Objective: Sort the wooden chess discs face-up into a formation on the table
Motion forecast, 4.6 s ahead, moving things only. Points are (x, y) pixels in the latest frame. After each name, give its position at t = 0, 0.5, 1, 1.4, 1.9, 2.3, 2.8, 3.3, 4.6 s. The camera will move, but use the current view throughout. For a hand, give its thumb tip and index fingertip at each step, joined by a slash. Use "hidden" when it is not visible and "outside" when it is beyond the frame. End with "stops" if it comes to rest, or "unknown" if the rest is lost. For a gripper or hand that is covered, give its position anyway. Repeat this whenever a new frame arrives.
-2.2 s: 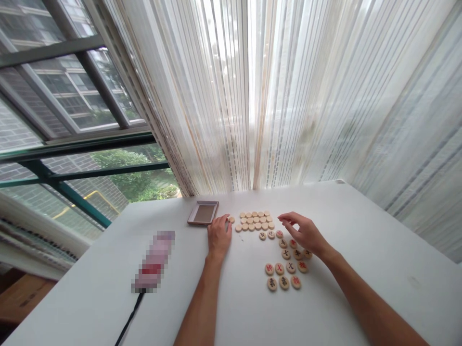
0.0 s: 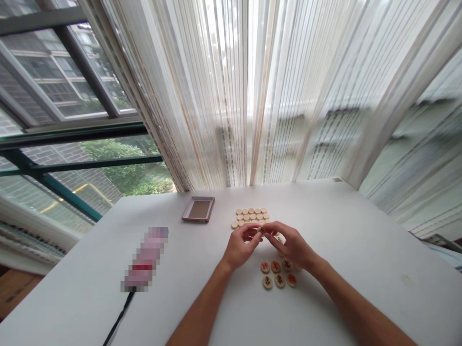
round wooden chess disc: (261, 231) (260, 232) (255, 222) (250, 222) (249, 222) (253, 226) (264, 229) (264, 230) (260, 233)
left hand: (263, 233)/(262, 226) (261, 230)/(264, 228) (255, 227)/(254, 219) (251, 223)/(248, 217) (252, 223)/(249, 217) (255, 226)/(253, 223) (262, 231)/(261, 226) (265, 235)/(267, 227) (262, 232)/(260, 231)
right hand: (268, 234)/(262, 230) (266, 238)/(262, 233) (272, 230)/(264, 225) (277, 228)/(266, 225) (273, 238)/(258, 234) (277, 236)/(266, 235) (270, 234)/(264, 226) (268, 233)/(266, 228) (263, 239)/(260, 234)

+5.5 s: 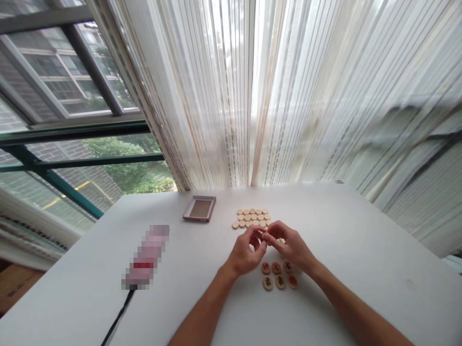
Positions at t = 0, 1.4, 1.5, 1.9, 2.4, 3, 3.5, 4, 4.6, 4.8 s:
round wooden chess disc: (263, 235) (262, 234) (262, 234) (263, 235) (262, 234) (264, 236) (262, 233) (261, 233) (247, 224) (246, 223)
left hand: (268, 242)/(267, 231) (264, 239)/(263, 230) (266, 241)/(265, 232) (267, 241)/(266, 232) (260, 232)/(263, 232) (268, 245)/(266, 234) (265, 239)/(263, 232) (262, 235)/(262, 232) (250, 224)/(248, 224) (250, 222)/(247, 221)
right hand: (265, 235)/(267, 235) (268, 234)/(265, 234) (266, 236)/(266, 236) (267, 234)/(267, 235) (265, 241)/(265, 235) (265, 236)/(268, 237) (266, 238)/(265, 235) (266, 239)/(263, 236) (274, 228)/(269, 224) (278, 225)/(273, 221)

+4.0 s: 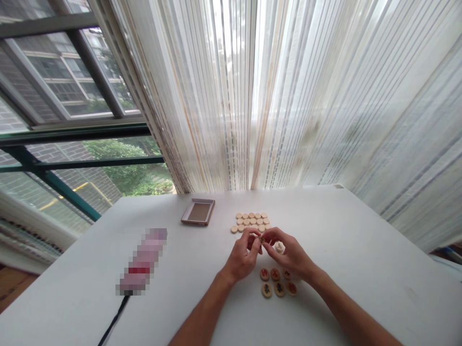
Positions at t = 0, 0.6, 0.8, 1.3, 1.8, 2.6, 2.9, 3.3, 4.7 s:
round wooden chess disc: (261, 238) (246, 228) (245, 228) (248, 236) (249, 238) stops
round wooden chess disc: (234, 229) (234, 229) (234, 229) (234, 229) (234, 229) (234, 229) (234, 229) (234, 230) (256, 239)
left hand: (261, 240)/(262, 237) (249, 229)/(247, 229) (249, 226)/(246, 226) (249, 238)/(249, 233) (250, 243)/(251, 235) (248, 242)/(251, 236) (248, 242)/(248, 233) (234, 232)/(236, 226) (255, 237)/(255, 238)
right hand: (265, 244)/(263, 241) (273, 233)/(269, 229) (277, 230)/(272, 226) (281, 227)/(276, 224) (282, 226)/(278, 224) (282, 226)/(278, 225) (282, 227)/(277, 225) (266, 245)/(258, 236) (262, 248)/(255, 237)

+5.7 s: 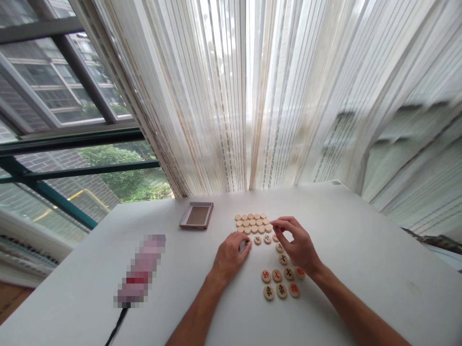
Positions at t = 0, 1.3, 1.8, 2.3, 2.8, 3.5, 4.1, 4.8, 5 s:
round wooden chess disc: (244, 244) (253, 238) (256, 235) (257, 240) (258, 238) (257, 239) (255, 243) (255, 239) (261, 245)
left hand: (249, 243)/(251, 242) (253, 238)/(250, 236) (255, 239)/(253, 230) (259, 245)/(257, 237) (258, 246)/(256, 235) (256, 245)/(255, 235) (259, 245)/(258, 244) (256, 243)/(255, 236) (264, 252)/(264, 241)
right hand: (277, 228)/(270, 223) (264, 246)/(258, 238) (266, 242)/(260, 236) (265, 244)/(260, 240) (265, 244)/(259, 237) (268, 239)/(265, 232) (263, 248)/(257, 241) (267, 240)/(266, 240) (264, 246)/(267, 248)

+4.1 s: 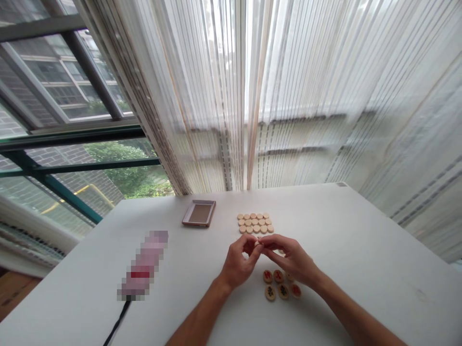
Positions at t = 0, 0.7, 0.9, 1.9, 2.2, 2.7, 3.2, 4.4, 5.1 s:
round wooden chess disc: (258, 244) (257, 241) (263, 246) (264, 240) (259, 244) (252, 237) (253, 239) (261, 256) (262, 252)
left hand: (262, 246)/(260, 245) (259, 244)/(258, 238) (266, 254)/(266, 242) (260, 247)/(259, 238) (261, 247)/(260, 241) (253, 237)/(251, 231) (253, 237)/(251, 234) (265, 257)/(267, 255) (263, 256)/(265, 255)
right hand: (265, 250)/(259, 243) (270, 241)/(269, 242) (266, 247)/(269, 250) (268, 245)/(264, 238) (264, 249)/(263, 247) (276, 236)/(274, 236) (275, 238)/(271, 237) (282, 232)/(278, 230) (283, 231)/(278, 228)

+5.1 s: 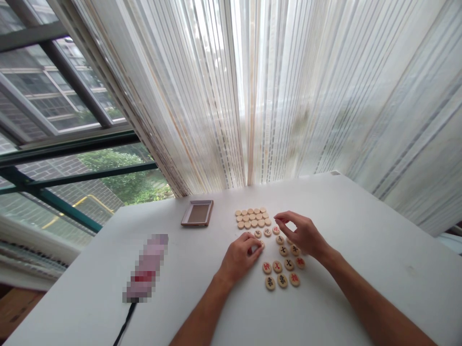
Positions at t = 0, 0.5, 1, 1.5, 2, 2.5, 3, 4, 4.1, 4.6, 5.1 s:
round wooden chess disc: (238, 212) (238, 212) (237, 213) (229, 214) (253, 224) (258, 234) (258, 235) hidden hidden hidden hidden
left hand: (262, 248)/(264, 248) (254, 240)/(258, 236) (234, 223)/(240, 212) (230, 218)/(232, 212) (250, 222)/(253, 221) (256, 230)/(260, 228) (260, 235)/(257, 235) (262, 247)/(267, 245) stops
right hand: (279, 222)/(274, 221) (277, 224)/(273, 221) (278, 222)/(273, 219) (277, 223)/(272, 220) (270, 233)/(263, 225) (265, 238)/(259, 233) (263, 242)/(257, 236) (278, 221)/(274, 219) (277, 223)/(272, 221) (276, 226)/(271, 225) (274, 228)/(269, 227)

